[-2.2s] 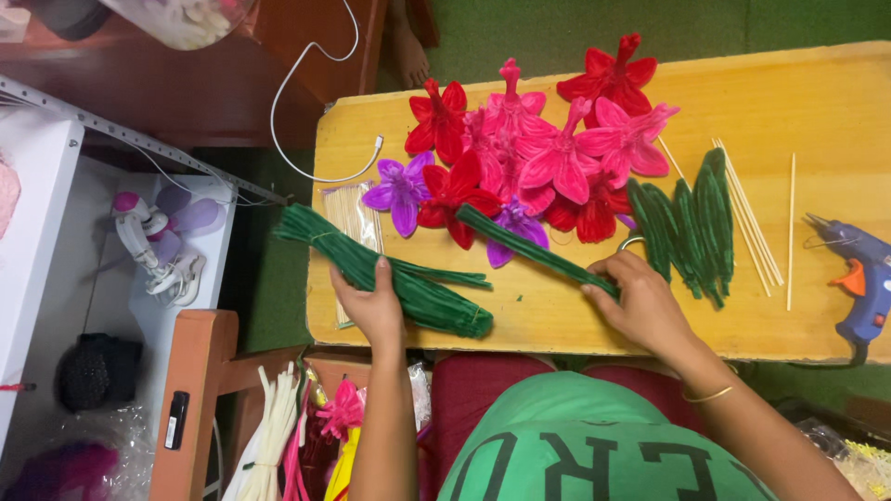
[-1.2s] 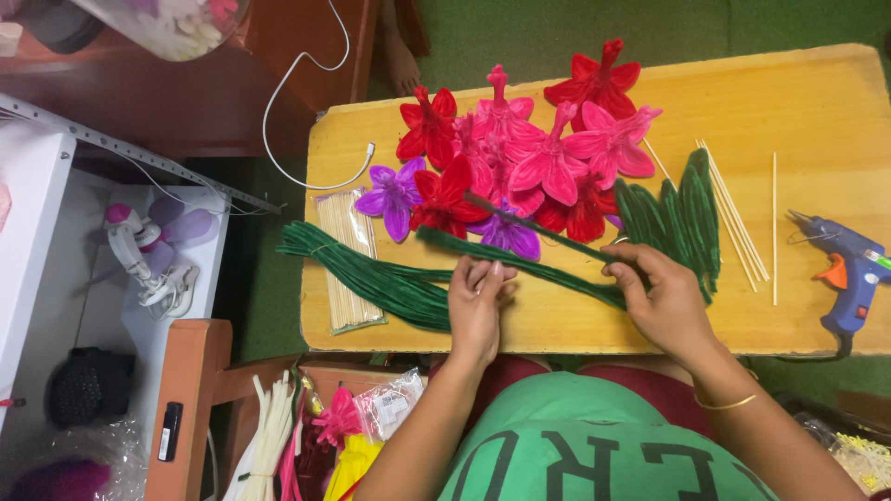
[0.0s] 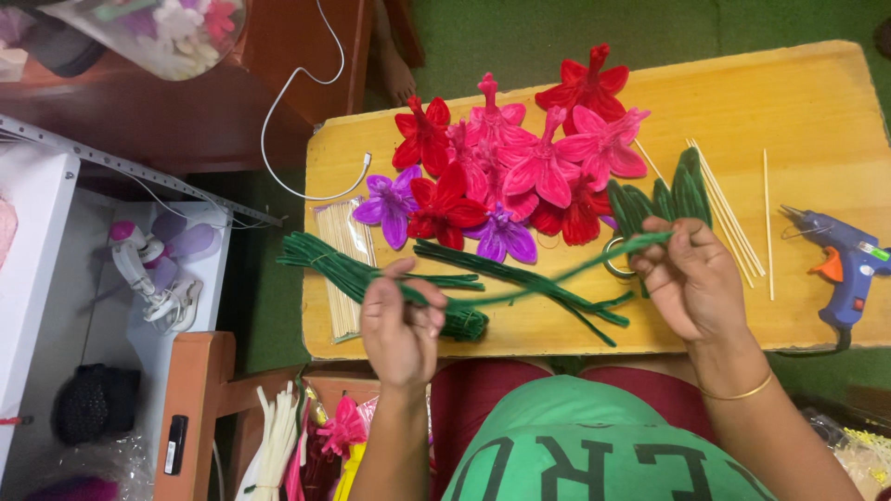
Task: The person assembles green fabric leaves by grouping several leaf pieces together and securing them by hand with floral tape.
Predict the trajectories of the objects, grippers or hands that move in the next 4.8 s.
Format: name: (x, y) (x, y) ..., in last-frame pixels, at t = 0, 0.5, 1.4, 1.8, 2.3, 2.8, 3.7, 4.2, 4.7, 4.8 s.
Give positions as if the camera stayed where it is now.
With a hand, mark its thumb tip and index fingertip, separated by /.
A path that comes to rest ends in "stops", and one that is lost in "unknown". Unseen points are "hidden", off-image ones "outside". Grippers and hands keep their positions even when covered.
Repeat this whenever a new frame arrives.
green pipe cleaner: (529, 291) (600, 364) (547, 275) (533, 273) (568, 320) (510, 327) (510, 321) (492, 312) (380, 276) (394, 276)
green pipe cleaner: hidden hidden hidden hidden hidden hidden (487, 286) (462, 272) (523, 273) (532, 274)
left hand: (393, 281)/(420, 272) (580, 295)/(589, 280) (486, 248)/(481, 247) (460, 244)/(460, 247) (545, 319)/(561, 305) (543, 299)/(544, 289) (536, 281)/(538, 278) (512, 272)/(516, 272) (394, 240)/(397, 239) (409, 237)/(407, 231)
right hand: (669, 237)/(672, 239) (602, 298)/(617, 286) (608, 306)/(614, 293) (594, 305)/(614, 296) (578, 324)/(581, 303) (609, 304)/(607, 309) (585, 299)/(589, 303) (585, 308)/(576, 306) (642, 323)/(633, 334) (654, 321)/(648, 330)

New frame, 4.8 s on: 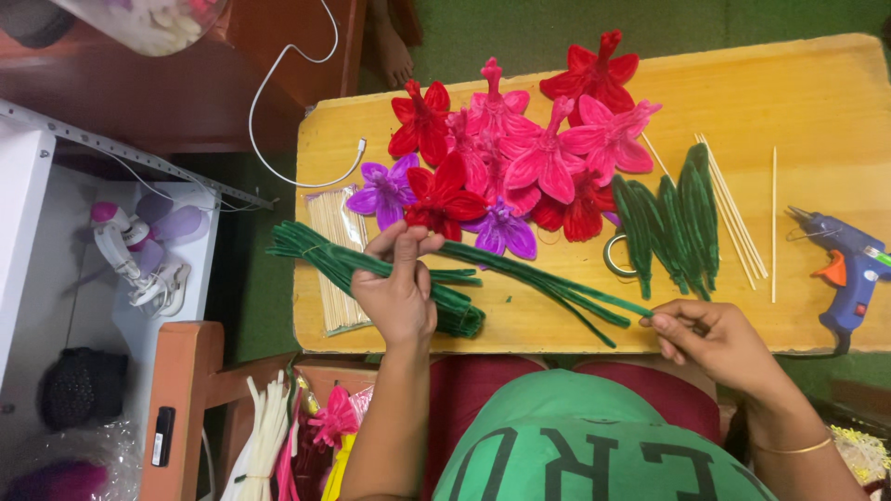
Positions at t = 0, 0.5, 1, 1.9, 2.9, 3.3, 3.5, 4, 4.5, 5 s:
green pipe cleaner: (390, 274) (437, 283) (519, 295) (491, 279) (511, 282) (532, 296) (545, 286) (551, 292) (594, 329) (682, 289)
green pipe cleaner: (532, 273) (600, 291) (578, 347) (569, 288) (572, 290) (624, 354) (629, 368) (624, 369) (620, 337) (688, 342)
left hand: (406, 234)/(404, 227) (461, 250)/(453, 237) (576, 286)/(568, 274) (501, 242)/(503, 239) (534, 249)/(531, 247) (534, 264)/(554, 244) (555, 283)/(549, 250) (572, 288)/(556, 283) (569, 297)/(577, 309) (619, 325)/(623, 303)
right hand: (655, 322)/(647, 331) (740, 240)/(739, 241) (584, 294)/(596, 280) (583, 315)/(588, 291) (588, 324)/(585, 274) (594, 312)/(599, 285) (589, 327)/(600, 289) (591, 320)/(602, 287) (613, 279)/(614, 275) (757, 252)/(763, 259)

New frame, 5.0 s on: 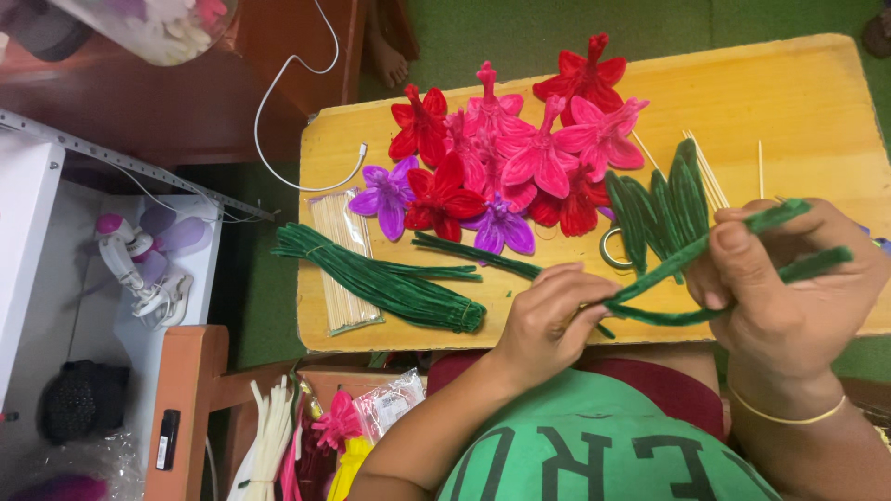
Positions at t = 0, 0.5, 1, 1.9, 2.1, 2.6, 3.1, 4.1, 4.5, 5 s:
green pipe cleaner: (668, 269) (609, 268) (622, 290) (652, 328) (662, 335) (662, 365) (687, 329) (596, 287) (614, 358) (574, 278)
green pipe cleaner: (675, 319) (577, 253) (629, 282) (648, 406) (671, 428) (689, 455) (704, 452) (616, 335) (580, 336) (632, 321)
left hand: (611, 309)/(614, 287) (579, 318)/(571, 309) (588, 347)/(582, 341) (592, 367)/(583, 362) (597, 377)/(596, 372) (597, 396)/(597, 393) (597, 384)/(596, 383) (582, 334)/(580, 330) (587, 339)/(584, 338) (593, 333)/(597, 318)
right hand: (733, 226)/(739, 234) (811, 303)/(691, 176) (599, 333)/(592, 330) (642, 377)/(604, 352) (638, 387)/(608, 361) (639, 419)/(618, 395) (642, 413)/(617, 389) (623, 317)/(606, 321) (605, 336)/(606, 323) (598, 318)/(611, 309)

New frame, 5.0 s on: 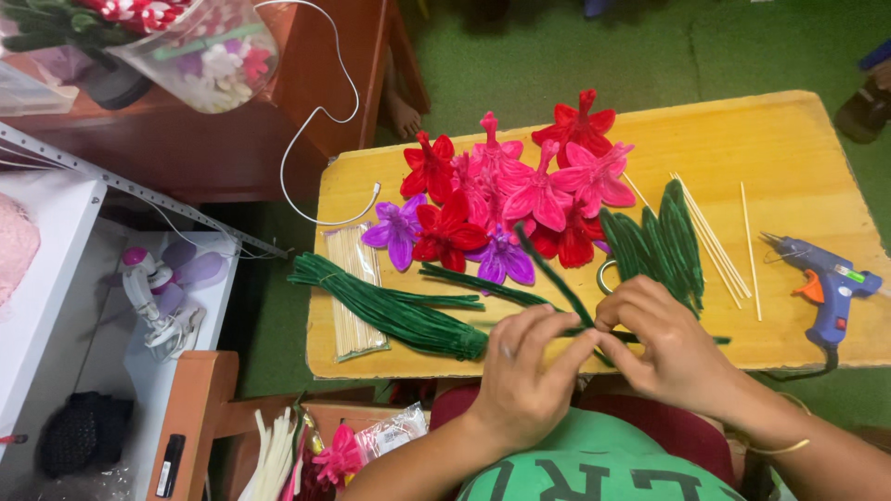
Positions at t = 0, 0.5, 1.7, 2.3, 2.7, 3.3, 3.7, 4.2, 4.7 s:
green pipe cleaner: (568, 296) (594, 324) (576, 357) (612, 315) (553, 251) (547, 268) (540, 265) stops
green pipe cleaner: (624, 337) (608, 331) (576, 357) (617, 315) (557, 254) (550, 269) (543, 267) stops
left hand: (586, 345)/(589, 330) (588, 339)/(593, 338) (602, 314)/(573, 307) (606, 350)/(641, 347) (584, 287)/(596, 260) (591, 297)/(593, 269) (584, 294)/(579, 262) (574, 291)/(564, 258) (577, 288)/(567, 257)
right hand: (592, 336)/(605, 328) (603, 343)/(612, 338) (604, 299)/(590, 297) (609, 242)/(602, 250) (597, 303)/(606, 271) (596, 302)/(596, 292) (592, 302)/(589, 295) (585, 301)/(579, 296) (585, 305)/(578, 297)

